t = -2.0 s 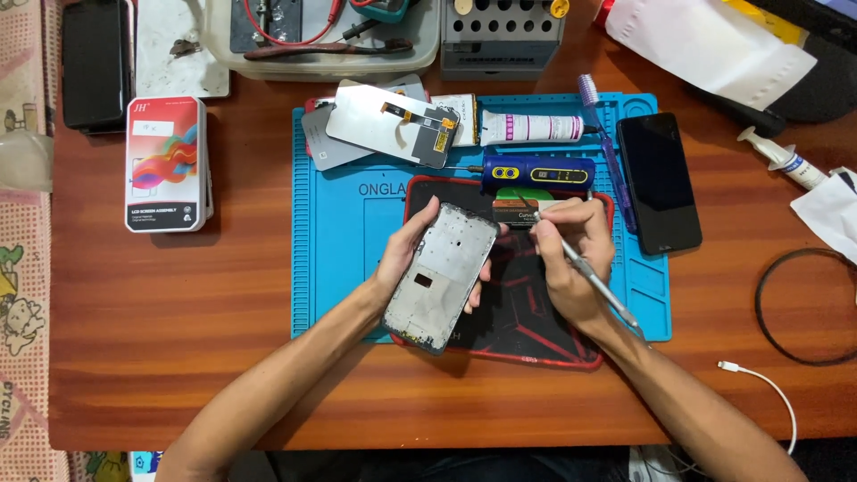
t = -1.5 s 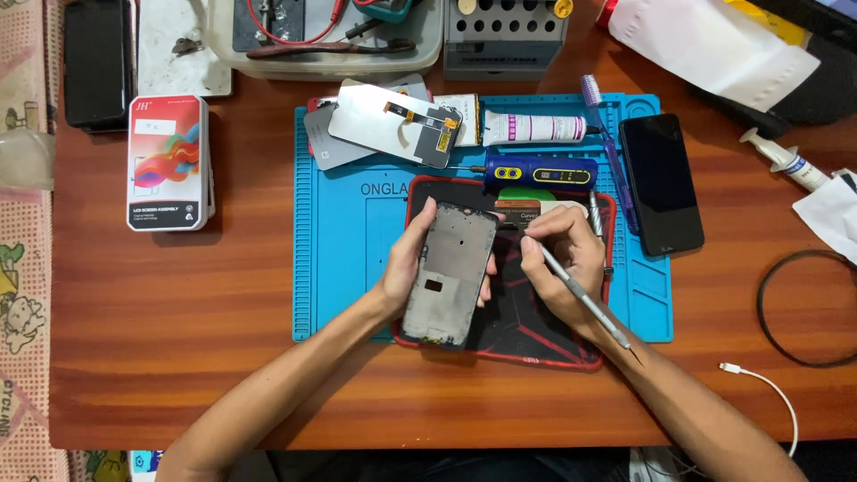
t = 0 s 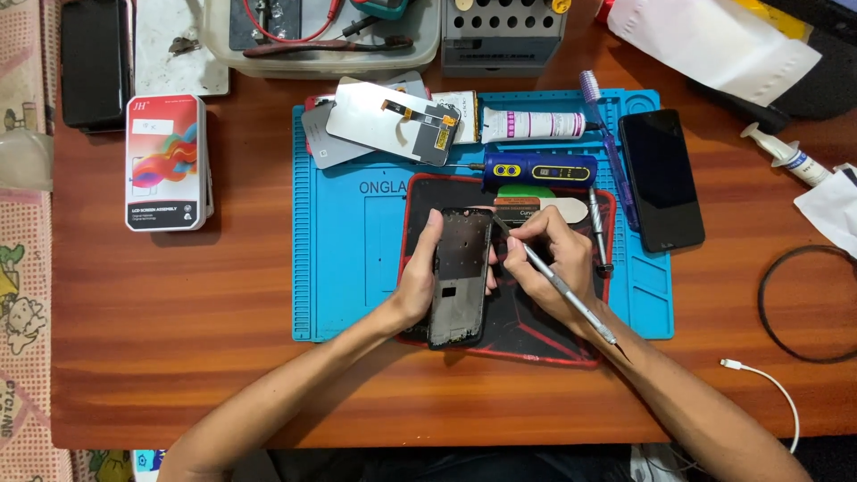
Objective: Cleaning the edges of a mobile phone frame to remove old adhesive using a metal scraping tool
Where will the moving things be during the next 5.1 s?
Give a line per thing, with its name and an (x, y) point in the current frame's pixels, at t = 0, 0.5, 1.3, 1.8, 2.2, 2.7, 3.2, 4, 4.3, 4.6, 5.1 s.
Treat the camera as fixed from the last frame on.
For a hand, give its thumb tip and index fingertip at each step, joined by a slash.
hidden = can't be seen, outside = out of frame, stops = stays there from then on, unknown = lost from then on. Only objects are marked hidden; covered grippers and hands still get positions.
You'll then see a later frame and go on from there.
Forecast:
left hand: (432, 200)/(504, 254) (438, 210)/(506, 241) (420, 208)/(496, 254) (424, 189)/(488, 242) (414, 202)/(467, 200) (420, 208)/(475, 196) (423, 213)/(475, 197) (469, 244)/(469, 196) (464, 242)/(465, 198) (453, 240)/(450, 218) (469, 243)/(478, 213)
right hand: (513, 240)/(519, 239) (494, 239)/(497, 238) (497, 235)/(500, 233) (505, 226)/(505, 219) (487, 248)/(495, 239) (492, 241)/(493, 235) (489, 242)/(492, 239) (481, 243)/(485, 242) (486, 240)/(488, 239) (491, 240)/(490, 239) (490, 248)/(493, 242)

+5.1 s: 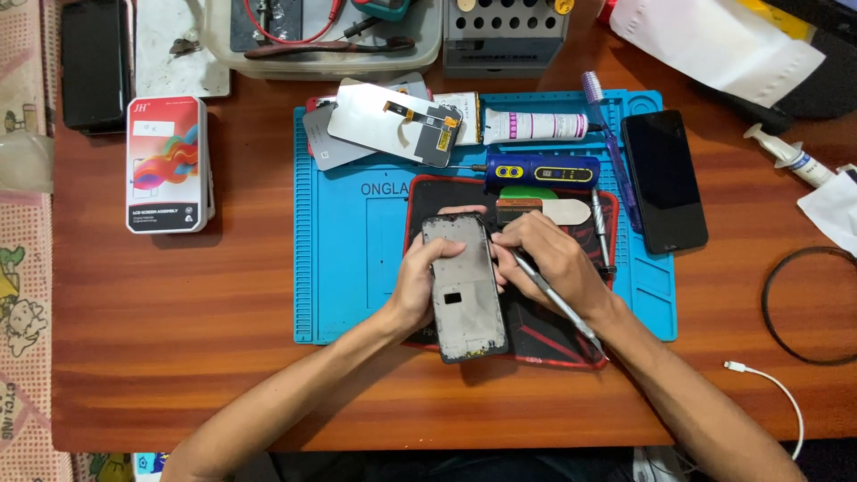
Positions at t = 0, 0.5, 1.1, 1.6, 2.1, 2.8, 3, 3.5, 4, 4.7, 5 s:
right hand: (493, 249)/(496, 243) (500, 246)/(503, 239) (496, 247)/(501, 242) (493, 246)/(498, 243) (504, 239)/(507, 237) (509, 236)/(512, 233) (519, 231)/(526, 231) (500, 249)/(506, 248) stops

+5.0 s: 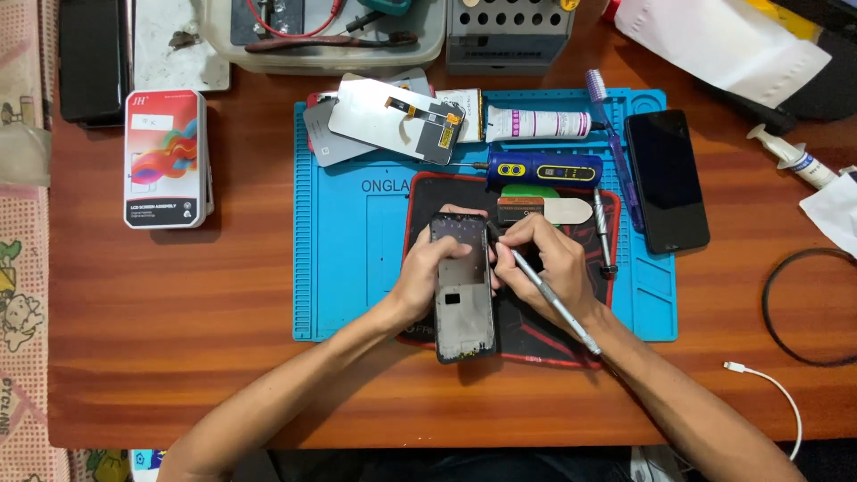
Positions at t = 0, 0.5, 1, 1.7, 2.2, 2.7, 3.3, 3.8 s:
left hand: (481, 243)/(482, 221) (473, 254)/(489, 222) (475, 243)/(478, 225) (456, 244)/(494, 224) (457, 247)/(491, 222) (448, 248)/(487, 231) (450, 242)/(485, 256) (451, 243)/(486, 266)

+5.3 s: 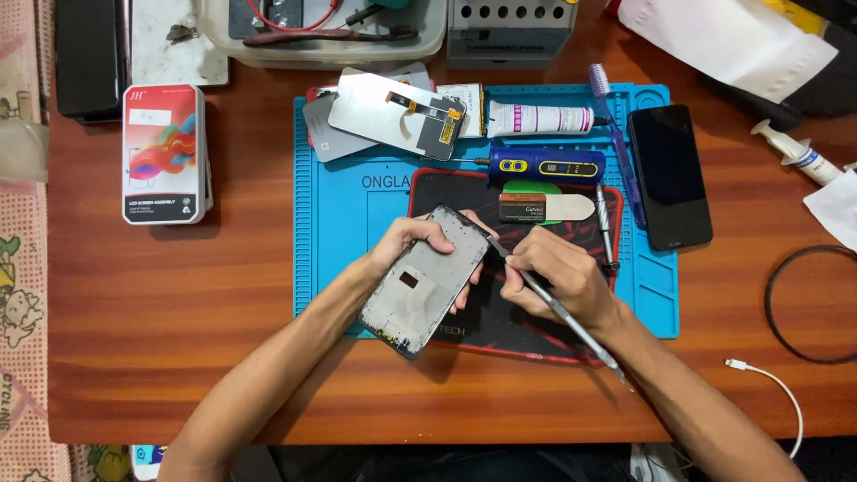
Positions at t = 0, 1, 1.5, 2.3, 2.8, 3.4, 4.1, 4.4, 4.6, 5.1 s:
left hand: (448, 249)/(492, 233) (451, 251)/(489, 237) (452, 235)/(494, 203) (430, 182)/(449, 177) (432, 180)/(441, 183) (438, 199)/(439, 189) (434, 203)/(432, 196) (435, 208)/(433, 200) (436, 208)/(440, 196) (463, 213)/(459, 151)
right hand: (505, 263)/(511, 269) (491, 257)/(493, 259) (519, 237)/(524, 234) (508, 255)/(513, 256) (516, 253)/(520, 258) (500, 253)/(506, 252) (500, 254)/(506, 257) (502, 255)/(507, 254) (500, 255)/(506, 256) (507, 245)/(512, 244)

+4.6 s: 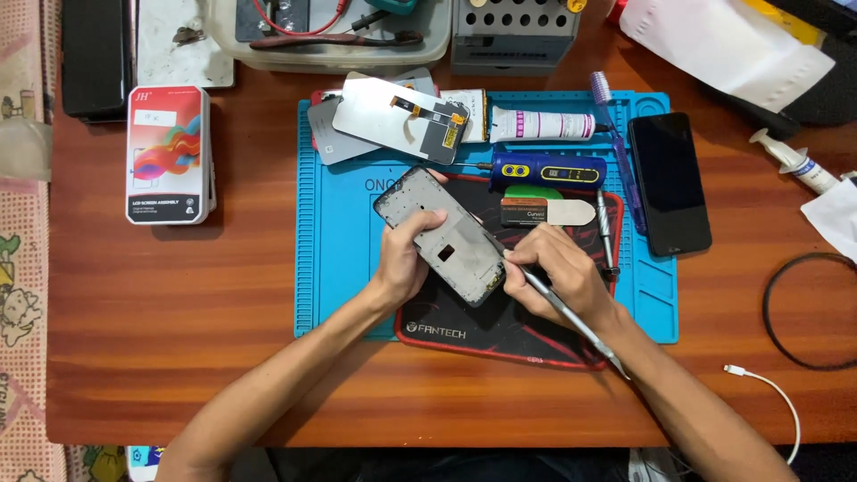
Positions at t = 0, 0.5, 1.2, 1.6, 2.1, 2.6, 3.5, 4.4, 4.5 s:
left hand: (441, 214)/(444, 202) (468, 219)/(464, 158) (478, 217)/(475, 189) (476, 209)/(464, 199) (486, 213)/(470, 210) (476, 207)/(461, 200) (467, 224)/(475, 175) (477, 226)/(478, 191) (468, 225)/(469, 178)
right hand: (504, 260)/(510, 261) (510, 251)/(516, 250) (496, 251)/(502, 252) (508, 264)/(517, 265) (494, 253)/(500, 255) (504, 263)/(511, 266) (504, 262)/(510, 264) (514, 243)/(519, 242) (514, 256)/(519, 251)

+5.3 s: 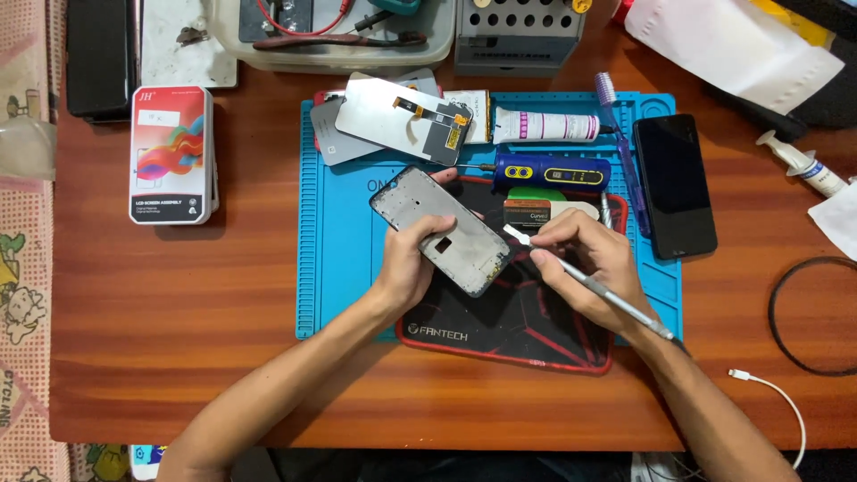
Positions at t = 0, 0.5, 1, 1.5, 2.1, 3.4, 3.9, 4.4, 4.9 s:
left hand: (472, 206)/(462, 185) (475, 209)/(462, 189) (475, 209)/(460, 191) (474, 209)/(459, 190) (474, 210)/(456, 192) (478, 217)/(466, 213) (483, 232)/(480, 216) (496, 239)/(489, 219) (489, 255)/(486, 242)
right hand: (534, 253)/(535, 241) (535, 264)/(538, 252) (536, 264)/(540, 257) (539, 263)/(541, 258) (538, 264)/(539, 258) (504, 251)/(504, 247) (498, 241)/(499, 236) (495, 235)/(498, 229) (501, 226)/(504, 218)

